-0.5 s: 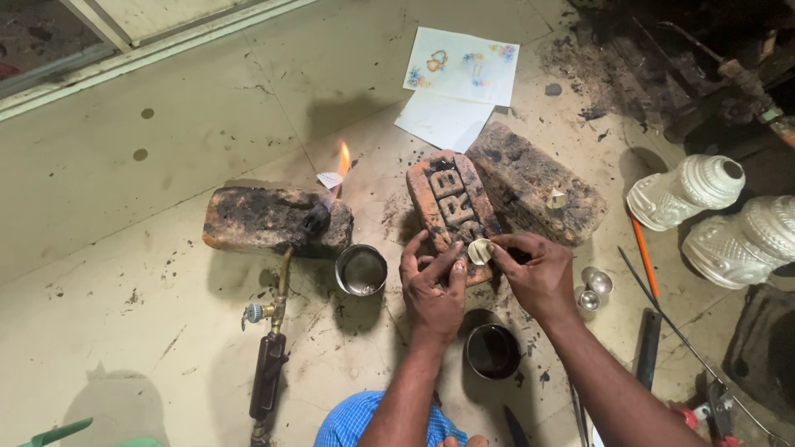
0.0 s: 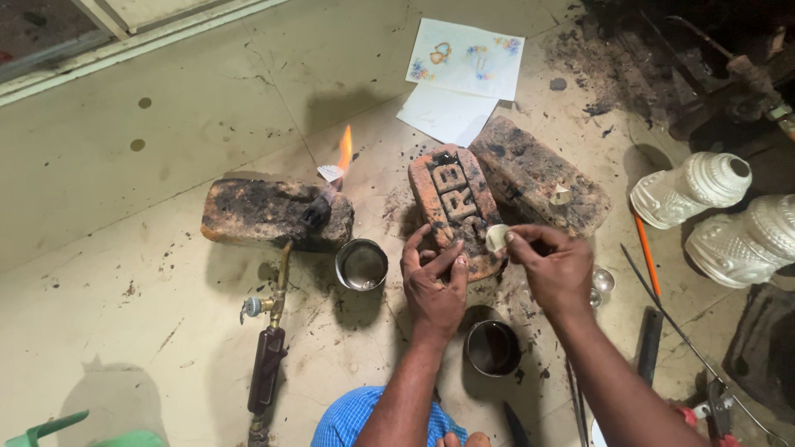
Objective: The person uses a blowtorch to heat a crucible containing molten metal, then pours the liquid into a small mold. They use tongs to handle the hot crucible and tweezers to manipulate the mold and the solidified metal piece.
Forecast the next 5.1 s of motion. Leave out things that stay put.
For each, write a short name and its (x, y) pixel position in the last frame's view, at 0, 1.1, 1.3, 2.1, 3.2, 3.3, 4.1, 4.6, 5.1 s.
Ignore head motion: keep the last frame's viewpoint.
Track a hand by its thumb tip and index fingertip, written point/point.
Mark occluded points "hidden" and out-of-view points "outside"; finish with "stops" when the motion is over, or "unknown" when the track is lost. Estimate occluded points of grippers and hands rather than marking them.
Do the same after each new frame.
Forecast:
small round silver piece: (497, 237) (478, 244) (479, 243) (477, 244) (474, 249) (485, 253) stops
brass blowtorch with dark handle: (277, 310) (277, 310) (277, 310) (277, 310) (277, 310) (277, 310) (294, 314) (437, 428) (436, 430)
left hand: (463, 263)/(463, 243) (465, 263)/(463, 243) (464, 264)/(465, 242) (455, 264)/(461, 240) (456, 261)/(459, 242) (455, 261)/(458, 242) (301, 379)/(297, 376) outside outside
right hand: (513, 240)/(511, 234) (489, 250)/(494, 236) (493, 244)/(495, 233) (487, 250)/(493, 245) (484, 257)/(496, 248) (492, 266)/(503, 257) outside outside outside

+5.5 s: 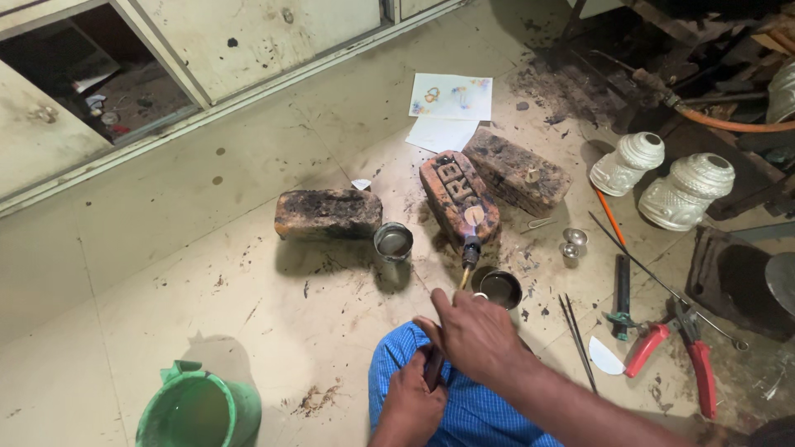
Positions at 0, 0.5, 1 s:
right hand: (421, 320)/(446, 306) (448, 341)/(449, 312) (453, 339)/(448, 308)

